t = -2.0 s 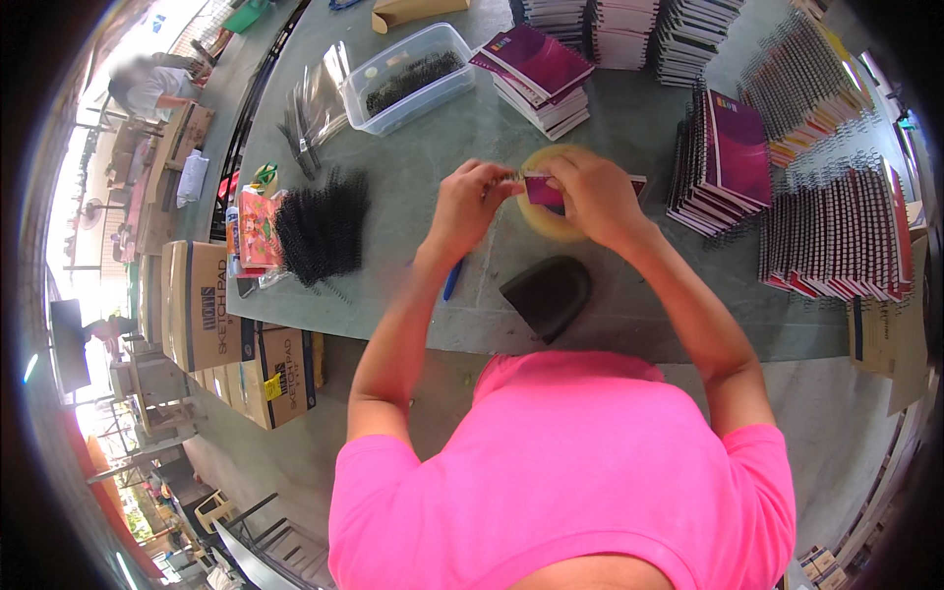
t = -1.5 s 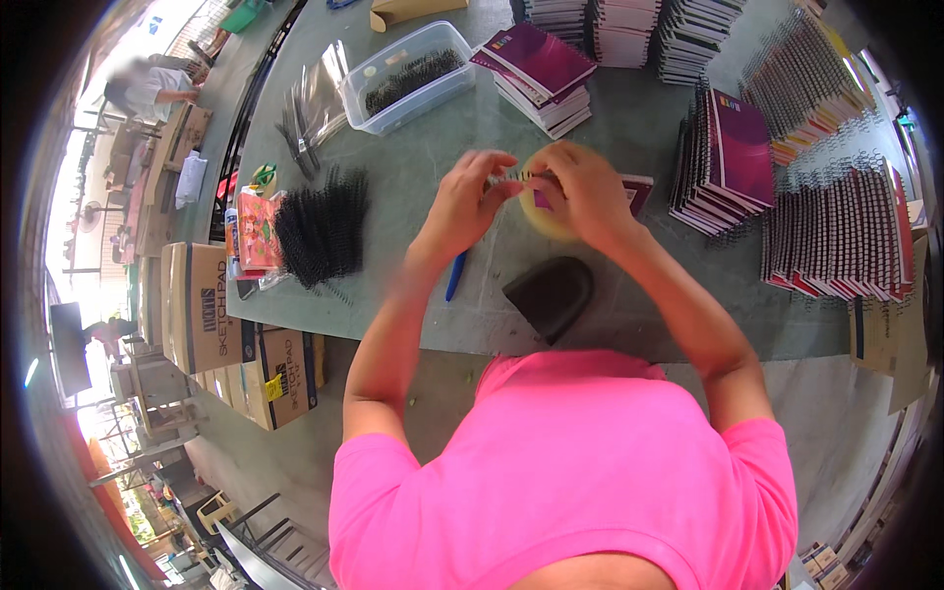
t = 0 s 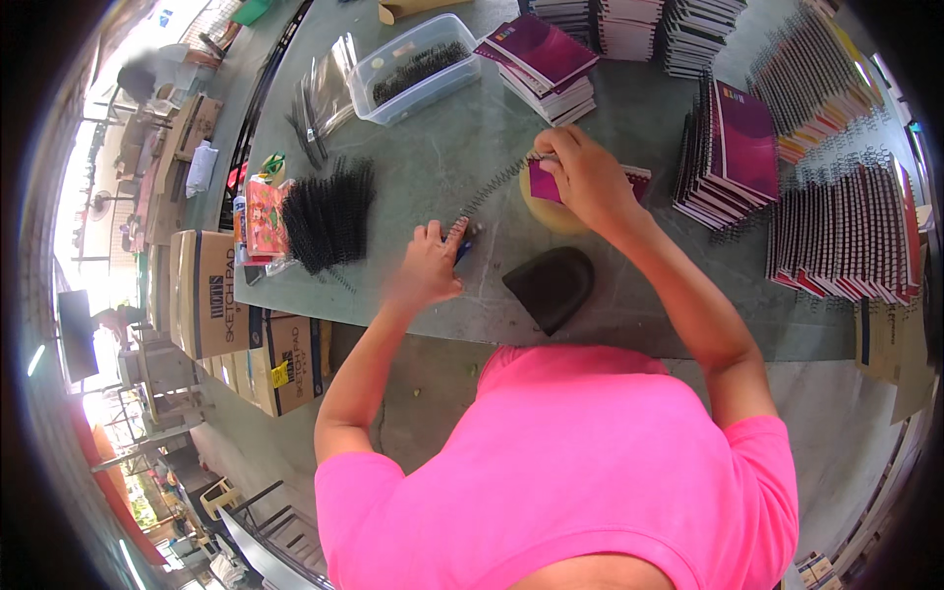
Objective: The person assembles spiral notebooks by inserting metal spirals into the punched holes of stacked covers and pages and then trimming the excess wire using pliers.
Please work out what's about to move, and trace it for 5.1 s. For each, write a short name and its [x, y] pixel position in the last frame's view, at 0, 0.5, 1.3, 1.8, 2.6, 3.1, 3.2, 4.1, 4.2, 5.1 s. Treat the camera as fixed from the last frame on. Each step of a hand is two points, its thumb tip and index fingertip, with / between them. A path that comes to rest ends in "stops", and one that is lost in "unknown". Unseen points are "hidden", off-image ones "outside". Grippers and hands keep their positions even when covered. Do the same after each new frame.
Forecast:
purple notebook: [587, 181] [581, 177] [588, 176] [584, 173] [572, 176] [580, 176] [586, 173] [610, 183] [576, 168] [581, 178]
blue-handled pliers: [463, 248] [503, 166] [514, 178] [514, 171] [454, 223] stops
black rubber pad: [550, 288] [550, 288] [550, 288] [550, 288] [525, 230] [526, 171] [540, 196] [569, 153] [591, 248] [566, 281]
black spiral coil: [491, 187] [486, 175] [478, 156] [476, 150] [485, 160] [498, 151] [504, 151] [558, 154] [564, 154] [567, 162]
left hand: [447, 270]/[457, 228] [510, 185]/[504, 158] [499, 198]/[480, 186] [489, 193]/[482, 180] [502, 201]/[505, 166] [517, 170]/[518, 138] [529, 178]/[534, 147] [578, 185]/[585, 158] [581, 216]/[587, 190] [618, 181]/[626, 165]
right hand: [537, 166]/[542, 155] [544, 180]/[548, 166] [532, 167]/[542, 157] [533, 169]/[539, 159] [587, 182]/[579, 163] [588, 188]/[579, 167] [587, 185]/[578, 163] [593, 192]/[585, 174] [595, 189]/[587, 170] [611, 192]/[608, 189]

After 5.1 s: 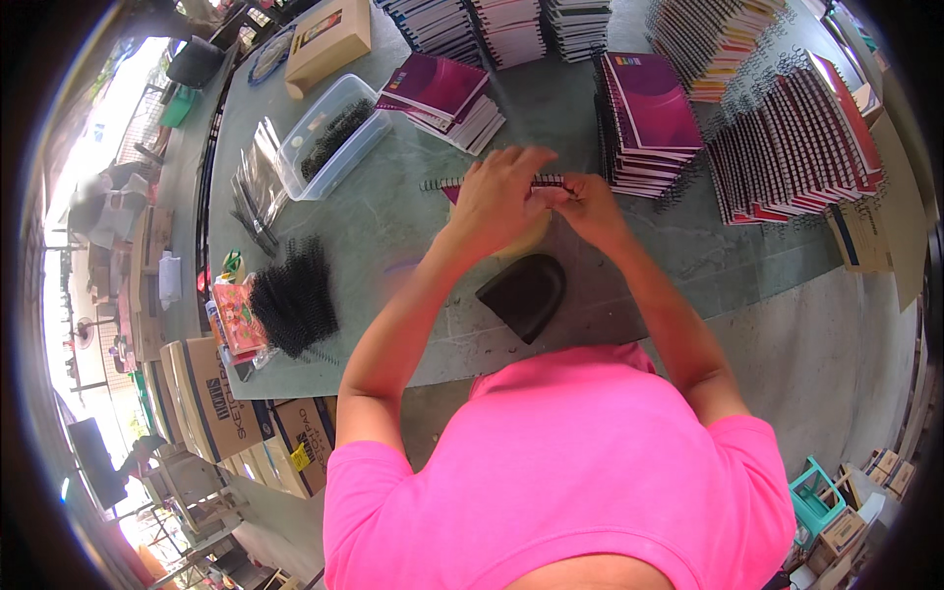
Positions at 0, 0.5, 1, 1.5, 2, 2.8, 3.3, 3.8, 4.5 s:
purple notebook: [509, 193] [503, 200] [651, 97] [652, 93] [659, 105] stops
purple notebook: [435, 86] [435, 86] [440, 83] [441, 78] [493, 204] [505, 217] [499, 199] [506, 199] [516, 197]
black spiral coil: [490, 183] [490, 190] [621, 104] [617, 100] [624, 102] stops
black spiral coil: hidden hidden hidden hidden hidden hidden [318, 304] [306, 268] [451, 221]
left hand: [541, 185]/[545, 167] [547, 195]/[547, 168] [448, 113]/[434, 102] [437, 110]/[439, 101] [494, 215]/[490, 189] [458, 237]/[449, 222] [343, 306]/[335, 315] [308, 269]/[299, 272] [457, 223]/[453, 214]
right hand: [542, 197]/[539, 194] [549, 203]/[540, 191] [634, 165]/[640, 120] [618, 154]/[621, 102] [506, 209]/[495, 191] [498, 223]/[493, 212] [493, 199]/[484, 191] [488, 206]/[481, 192] [497, 198]/[478, 189]

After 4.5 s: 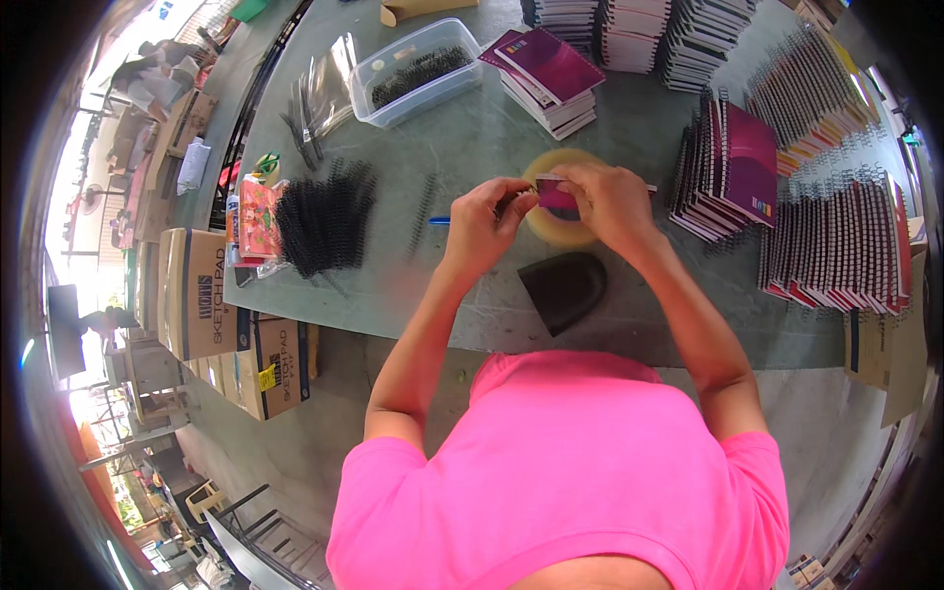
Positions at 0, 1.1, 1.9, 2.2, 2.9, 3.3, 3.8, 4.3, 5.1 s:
purple notebook: [587, 193] [585, 202] [584, 187] [589, 192] [594, 192] [609, 195] [581, 193] [599, 200] [601, 199]
black rubber pad: [563, 289] [563, 289] [531, 260] [537, 223] [562, 234] [572, 180] [584, 308] [573, 299] [573, 299]
black spiral coil: [519, 193] [517, 186] [482, 168] [491, 174] [529, 169] [540, 172] [555, 176] [556, 188] [571, 184]
left hand: [526, 197]/[522, 187] [521, 204]/[511, 188] [516, 220]/[517, 190] [522, 196]/[529, 172] [551, 197]/[562, 175] [567, 177]/[575, 149] [589, 272]/[599, 254] [575, 201]/[586, 178] [583, 198]/[585, 183]
right hand: [570, 187]/[554, 173] [549, 202]/[545, 183] [590, 194]/[584, 174] [593, 199]/[586, 178] [591, 210]/[584, 190] [593, 210]/[585, 191] [592, 202]/[583, 183] [619, 208]/[617, 187] [618, 204]/[610, 181]

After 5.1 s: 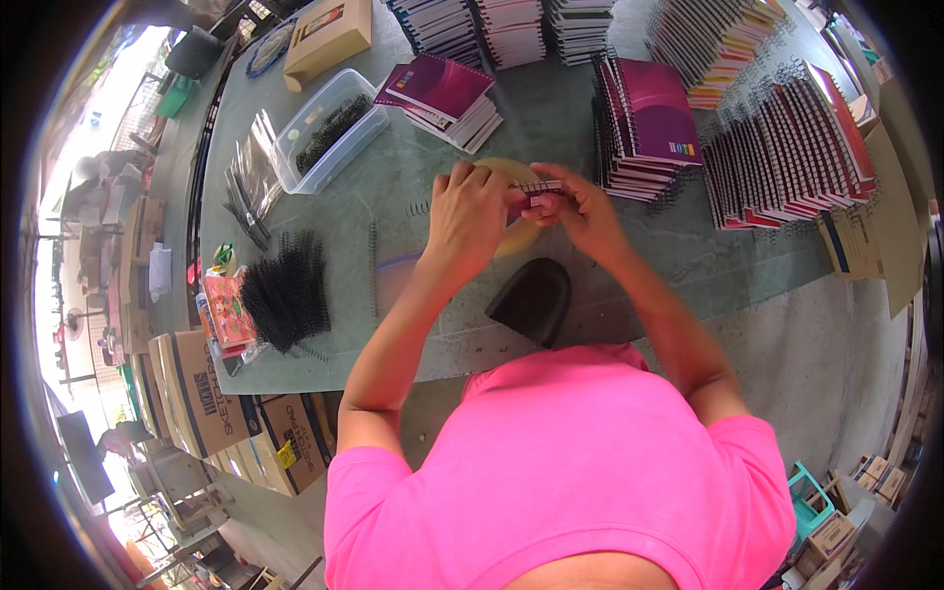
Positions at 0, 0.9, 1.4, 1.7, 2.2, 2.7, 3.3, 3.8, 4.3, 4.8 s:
purple notebook: [516, 201] [506, 200] [508, 222] [550, 179] [679, 27] [658, 100] stops
purple notebook: [441, 86] [441, 86] [441, 86] [441, 86] [441, 86] [441, 86] [439, 91] [501, 206] [493, 212] [491, 199]
black spiral coil: [484, 196] [491, 187] [490, 213] [551, 166] [605, 29] [618, 98] stops
black spiral coil: [373, 267] [373, 267] [373, 267] [373, 267] [373, 267] [373, 267] [373, 267] [373, 267] [373, 267] [333, 265]
left hand: [505, 203]/[503, 188] [539, 199]/[542, 178] [548, 214]/[554, 200] [537, 174]/[527, 124] [665, 102]/[693, 62] [636, 91]/[587, 67] [471, 117]/[452, 87] [486, 226]/[484, 199] [465, 234]/[460, 219] [322, 262]/[320, 254]
right hand: [544, 197]/[530, 177] [546, 203]/[536, 203] [557, 207]/[548, 191] [583, 185]/[571, 163] [736, 88]/[719, 75] [681, 104]/[681, 82] [642, 93]/[672, 41] [527, 201]/[526, 174] [482, 222]/[480, 202] [479, 196]/[471, 185]

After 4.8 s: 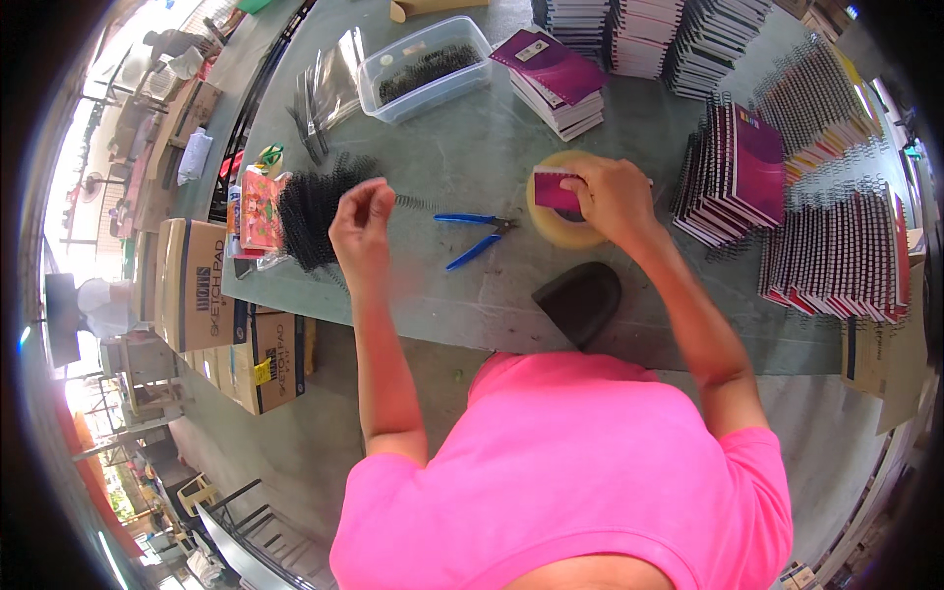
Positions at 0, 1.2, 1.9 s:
black spiral coil: [398, 199] [517, 179] [492, 176]
left hand: [387, 192]/[386, 184] [519, 187]/[519, 168] [547, 262]/[553, 239]

